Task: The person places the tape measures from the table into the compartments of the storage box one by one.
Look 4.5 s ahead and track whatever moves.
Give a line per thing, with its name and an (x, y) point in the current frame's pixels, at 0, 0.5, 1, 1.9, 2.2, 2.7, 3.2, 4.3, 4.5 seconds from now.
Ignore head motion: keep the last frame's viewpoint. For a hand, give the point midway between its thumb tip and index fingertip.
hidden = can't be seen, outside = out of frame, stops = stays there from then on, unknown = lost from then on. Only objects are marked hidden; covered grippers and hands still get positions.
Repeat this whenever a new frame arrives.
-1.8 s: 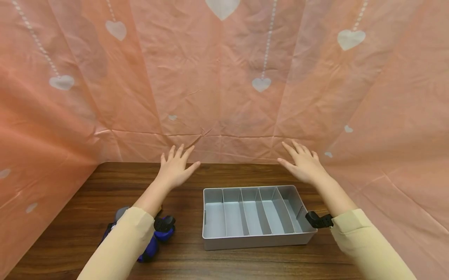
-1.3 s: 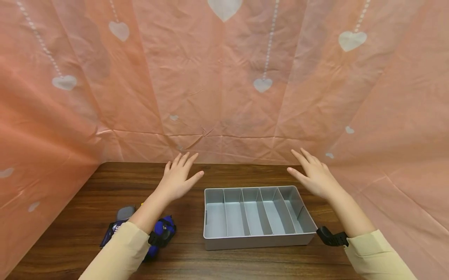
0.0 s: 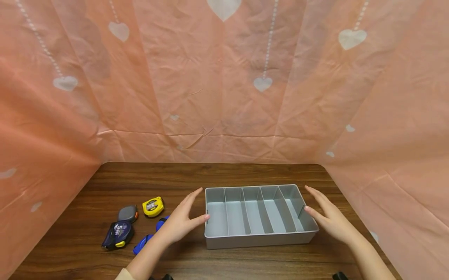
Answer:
gray divided storage box: (259, 215) (259, 215) (259, 215) (258, 213) (255, 210) (251, 207) stops
left hand: (210, 201) (213, 213) (216, 218) (214, 215) (212, 212) (209, 207) stops
right hand: (309, 197) (308, 211) (306, 216) (304, 215) (301, 214) (296, 210) (294, 208) (299, 202) (301, 203)

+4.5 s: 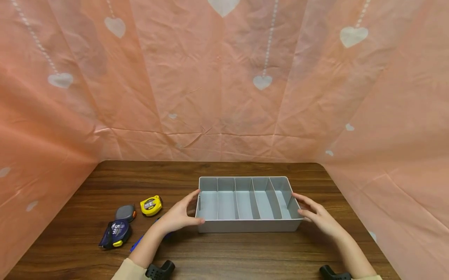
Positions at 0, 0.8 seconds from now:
left hand: (206, 204) (193, 203)

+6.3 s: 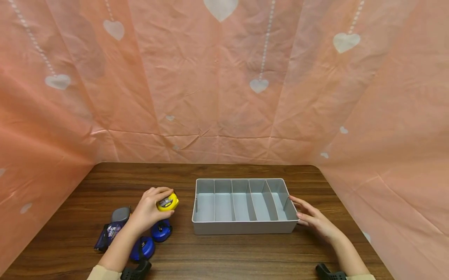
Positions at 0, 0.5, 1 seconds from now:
yellow tape measure: (167, 202) (173, 201) (179, 200)
left hand: (178, 201) (184, 201) (190, 200)

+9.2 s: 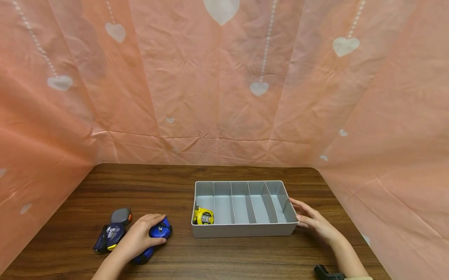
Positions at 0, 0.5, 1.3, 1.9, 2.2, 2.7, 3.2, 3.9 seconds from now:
blue tape measure: (160, 229) (161, 228) (165, 224) (172, 220) (176, 217) (184, 216) (194, 213) (205, 212)
left hand: (171, 227) (172, 226) (176, 224) (182, 219) (186, 217) (193, 215) (204, 213) (216, 213)

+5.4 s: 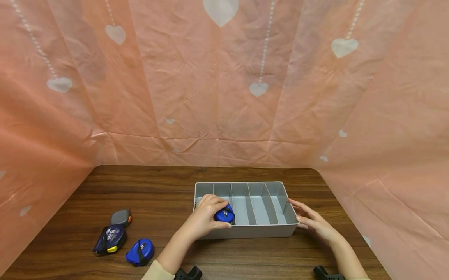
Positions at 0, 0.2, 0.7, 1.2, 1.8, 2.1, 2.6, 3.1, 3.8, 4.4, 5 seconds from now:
left hand: (234, 214) (233, 215) (235, 216) (233, 213) (226, 211) (221, 210) (206, 214) (193, 217) (179, 222) (167, 229) (159, 240)

